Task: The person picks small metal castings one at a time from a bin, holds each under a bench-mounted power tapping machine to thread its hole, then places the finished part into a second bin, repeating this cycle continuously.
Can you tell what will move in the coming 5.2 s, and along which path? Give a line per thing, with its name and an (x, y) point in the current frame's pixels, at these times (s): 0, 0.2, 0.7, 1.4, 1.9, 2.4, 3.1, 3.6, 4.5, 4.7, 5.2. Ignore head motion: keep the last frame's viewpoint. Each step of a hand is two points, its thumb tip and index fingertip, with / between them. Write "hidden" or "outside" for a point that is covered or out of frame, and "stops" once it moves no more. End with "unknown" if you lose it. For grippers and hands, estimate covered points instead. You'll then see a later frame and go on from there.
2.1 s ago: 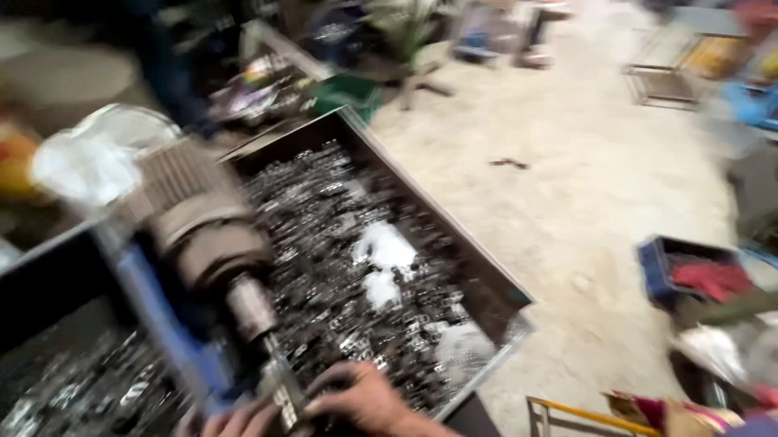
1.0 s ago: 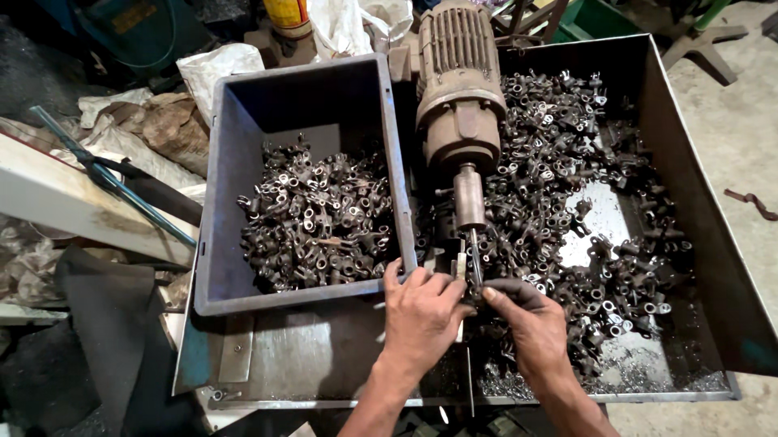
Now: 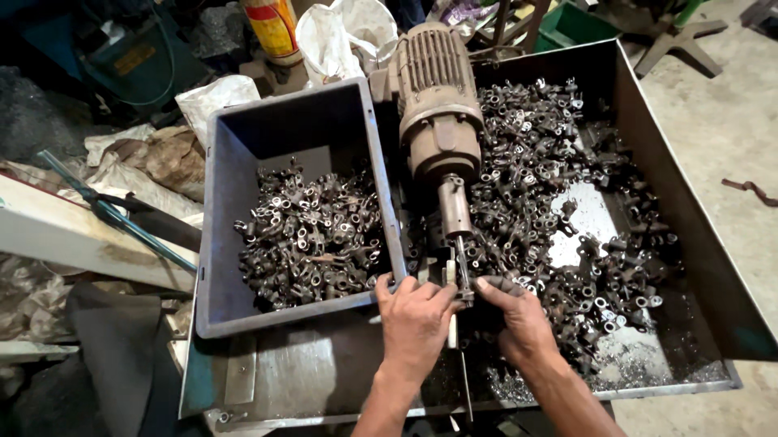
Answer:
small dark metal casting: hidden hidden hidden (550, 253) (469, 296) (466, 279) (468, 274) (469, 309) hidden hidden hidden
small dark metal casting: hidden hidden hidden hidden hidden hidden hidden hidden (524, 248) (501, 299) (473, 307)
left hand: (459, 306)/(454, 291) (454, 305)/(452, 286) (457, 313)/(452, 304) (434, 299)/(422, 272) (459, 309)/(457, 299) (463, 281)/(458, 271) (464, 284)/(458, 271) (463, 317)/(453, 309) (447, 296)/(425, 270) (480, 342)/(450, 281) (466, 325)/(454, 295)
right hand: (482, 282)/(476, 281) (478, 282)/(473, 281) (475, 293)/(471, 296) (539, 259)/(546, 256) (479, 300)/(478, 286) (466, 259)/(465, 258) (476, 252)/(462, 255) (481, 293)/(472, 294) (520, 245)/(527, 233) (514, 285)/(512, 289) (490, 296)/(491, 295)

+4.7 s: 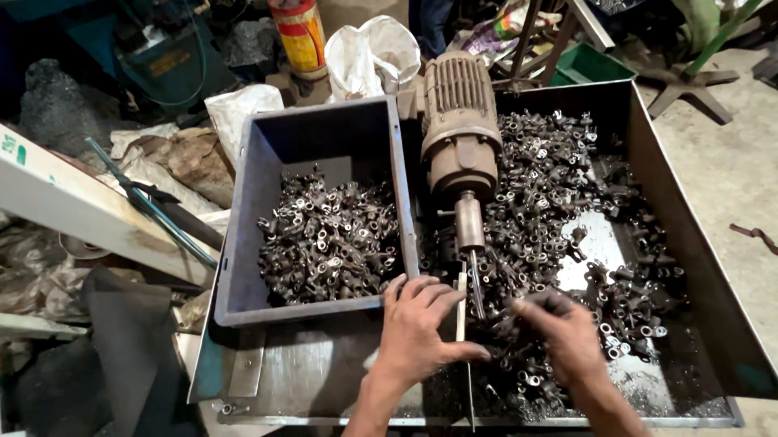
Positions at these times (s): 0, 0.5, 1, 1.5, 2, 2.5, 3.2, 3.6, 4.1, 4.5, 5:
small dark metal casting: (506, 319) (478, 324) (479, 321) (481, 313) (478, 312) (475, 340) (356, 259) hidden hidden hidden hidden
small dark metal casting: hidden hidden hidden hidden hidden hidden (517, 280) (516, 338) (482, 327) (472, 323) (470, 313)
left hand: (484, 357)/(458, 295) (470, 341)/(461, 310) (467, 332)/(463, 308) (465, 322)/(466, 305) (459, 319)/(463, 303) (459, 346)/(455, 330) (341, 267)/(345, 262) (434, 351)/(440, 331) (432, 355)/(435, 321) (376, 321)/(373, 306) (454, 329)/(441, 285)
right hand: (520, 306)/(517, 310) (496, 315)/(496, 314) (493, 313)/(492, 311) (499, 296)/(496, 298) (494, 296)/(491, 301) (491, 322)/(481, 336) (539, 288)/(535, 283) (541, 340)/(534, 342) (504, 320)/(499, 313) (488, 310)/(486, 305) (481, 297)/(483, 292)

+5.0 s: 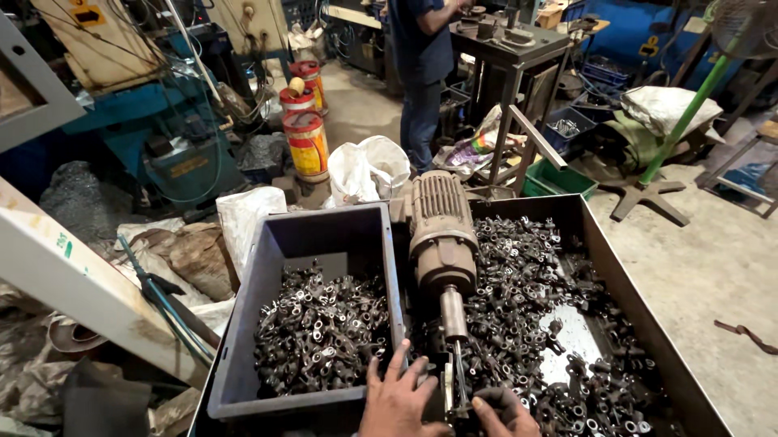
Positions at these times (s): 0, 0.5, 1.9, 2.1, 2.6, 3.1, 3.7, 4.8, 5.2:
small dark metal casting: (463, 414) (459, 406) (464, 400) (463, 403) (359, 356) hidden hidden hidden hidden
small dark metal casting: hidden hidden hidden hidden hidden (490, 417) (467, 424) (467, 398) (466, 389)
left hand: (447, 431)/(432, 381) (450, 419)/(433, 396) (453, 409)/(453, 391) (455, 411)/(453, 396) (366, 376)/(381, 367) outside/(447, 399) outside/(449, 406) (457, 407)/(455, 392) (459, 402)/(454, 387)
right hand: (473, 395)/(475, 389) (463, 388)/(464, 403) (473, 371)/(455, 392) (476, 377)/(457, 398) (491, 378)/(507, 366) (510, 422)/(495, 401) (479, 420)/(482, 412) (479, 371)/(457, 389) (478, 368)/(458, 386)

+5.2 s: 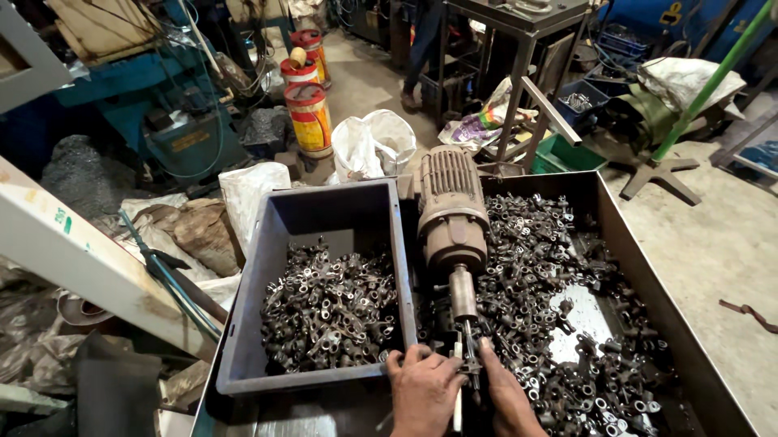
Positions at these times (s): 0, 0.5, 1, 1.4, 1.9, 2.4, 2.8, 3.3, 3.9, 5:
small dark metal casting: (472, 365) (383, 347) hidden hidden hidden hidden hidden hidden hidden hidden
small dark metal casting: hidden hidden (488, 347) (500, 398) (478, 404) (481, 402) (484, 406) (482, 401) (478, 396) (434, 391)
left hand: (465, 379)/(460, 364) (384, 347)/(394, 348) (441, 373)/(432, 358) outside/(457, 371) (471, 416)/(458, 375) (475, 417)/(467, 373) (469, 415)/(468, 404) (459, 402)/(458, 382) (456, 396)/(457, 376) (428, 406)/(429, 394)
right hand: (484, 345)/(464, 362) (518, 384)/(511, 405) (480, 354)/(489, 343) (526, 400)/(516, 384) (501, 411)/(496, 397) (496, 418)/(492, 388) (503, 417)/(501, 392) (497, 410)/(497, 390) (505, 406)/(491, 383) (530, 376)/(534, 360)

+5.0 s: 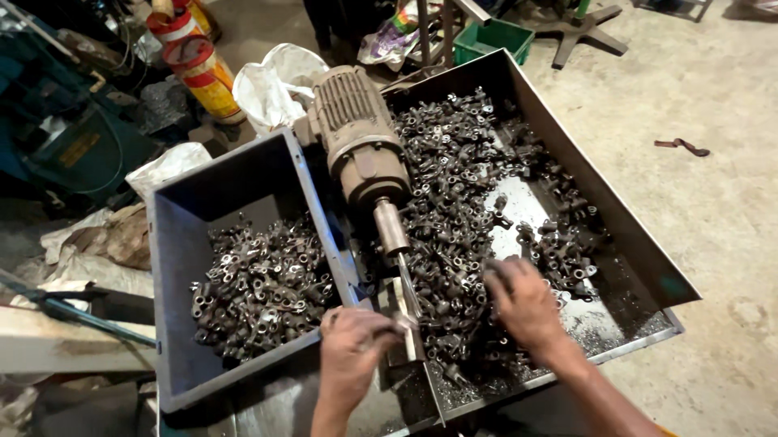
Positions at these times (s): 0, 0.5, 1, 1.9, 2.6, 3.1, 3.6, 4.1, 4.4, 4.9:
small dark metal casting: hidden (521, 267) (437, 315) (430, 299) hidden hidden hidden hidden hidden hidden
small dark metal casting: hidden hidden hidden hidden hidden (476, 290) (441, 318) (435, 312) (434, 306) (432, 301)
left hand: (397, 338)/(396, 327) (423, 334)/(387, 289) (429, 331)/(414, 300) (415, 312)/(415, 298) (345, 314)/(345, 299) (445, 344)/(409, 299) (434, 334)/(416, 304) (432, 326)/(416, 302) (426, 315)/(409, 291) (421, 312)/(419, 297)
right hand: (486, 277)/(487, 261) (523, 277)/(525, 265) (457, 311)/(451, 298) (446, 296)/(441, 282) (481, 301)/(478, 279) (487, 282)/(485, 285) (458, 303)/(454, 305) (450, 304)/(448, 294) (447, 302)/(445, 289) (447, 296)/(445, 288)

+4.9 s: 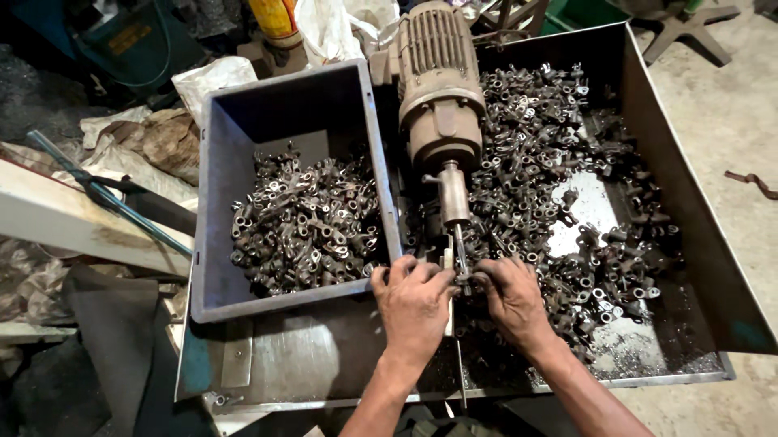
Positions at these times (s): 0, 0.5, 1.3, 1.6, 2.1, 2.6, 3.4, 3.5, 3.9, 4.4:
small dark metal casting: hidden hidden hidden (499, 298) (464, 293) (462, 286) (409, 263) (348, 252) hidden hidden
small dark metal casting: hidden hidden hidden hidden hidden hidden hidden hidden (554, 283) (469, 301)
left hand: (451, 288)/(453, 273) (447, 284)/(447, 270) (434, 291)/(416, 261) (465, 326)/(443, 272) (456, 304)/(449, 281) (450, 291)/(450, 279) (408, 282)/(407, 272) (346, 265)/(357, 251) (454, 307)/(429, 261) (459, 316)/(448, 284)
right hand: (479, 278)/(479, 269) (471, 271)/(472, 265) (549, 259)/(542, 241) (519, 307)/(515, 292) (484, 296)/(476, 282) (485, 289)/(477, 272) (541, 288)/(538, 268) (553, 288)/(548, 269) (576, 285)/(574, 273) (492, 296)/(482, 290)

